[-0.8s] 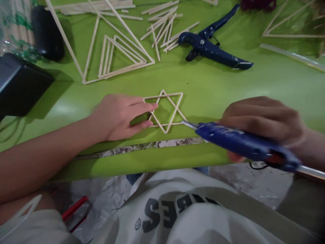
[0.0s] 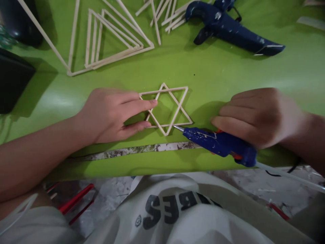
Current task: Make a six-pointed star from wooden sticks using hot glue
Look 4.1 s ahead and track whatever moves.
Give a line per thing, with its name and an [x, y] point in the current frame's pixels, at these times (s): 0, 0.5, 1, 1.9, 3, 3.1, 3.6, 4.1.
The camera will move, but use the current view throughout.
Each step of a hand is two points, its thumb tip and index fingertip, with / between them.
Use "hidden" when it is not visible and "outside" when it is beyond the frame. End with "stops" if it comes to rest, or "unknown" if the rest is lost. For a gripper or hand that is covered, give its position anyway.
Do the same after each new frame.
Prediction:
right hand: [216, 123]/[224, 129] [217, 121]/[228, 130] [218, 120]/[230, 131] [217, 120]/[229, 132] [219, 120]/[229, 132] [219, 120]/[229, 132] [219, 122]/[230, 134] [221, 121]/[234, 134]

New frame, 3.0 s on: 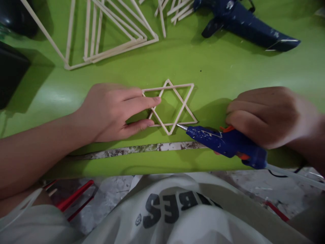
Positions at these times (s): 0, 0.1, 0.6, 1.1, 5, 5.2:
blue hot glue gun: [230, 144] [230, 144] [229, 143] [229, 143] hidden [233, 121]
left hand: [148, 118]/[158, 103] [148, 118]/[158, 102] [149, 120]/[158, 102] [149, 119]/[159, 103] [156, 127]/[158, 104] [155, 125]/[160, 106]

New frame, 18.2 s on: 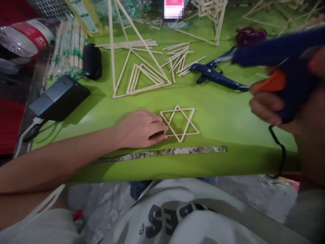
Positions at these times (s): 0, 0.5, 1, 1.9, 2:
blue hot glue gun: hidden [301, 124] [294, 124] [300, 116] [300, 116]
left hand: [167, 134]/[165, 131] [167, 137]/[165, 131] [166, 135]/[163, 132] [160, 134]/[158, 140] [161, 135]/[157, 140]

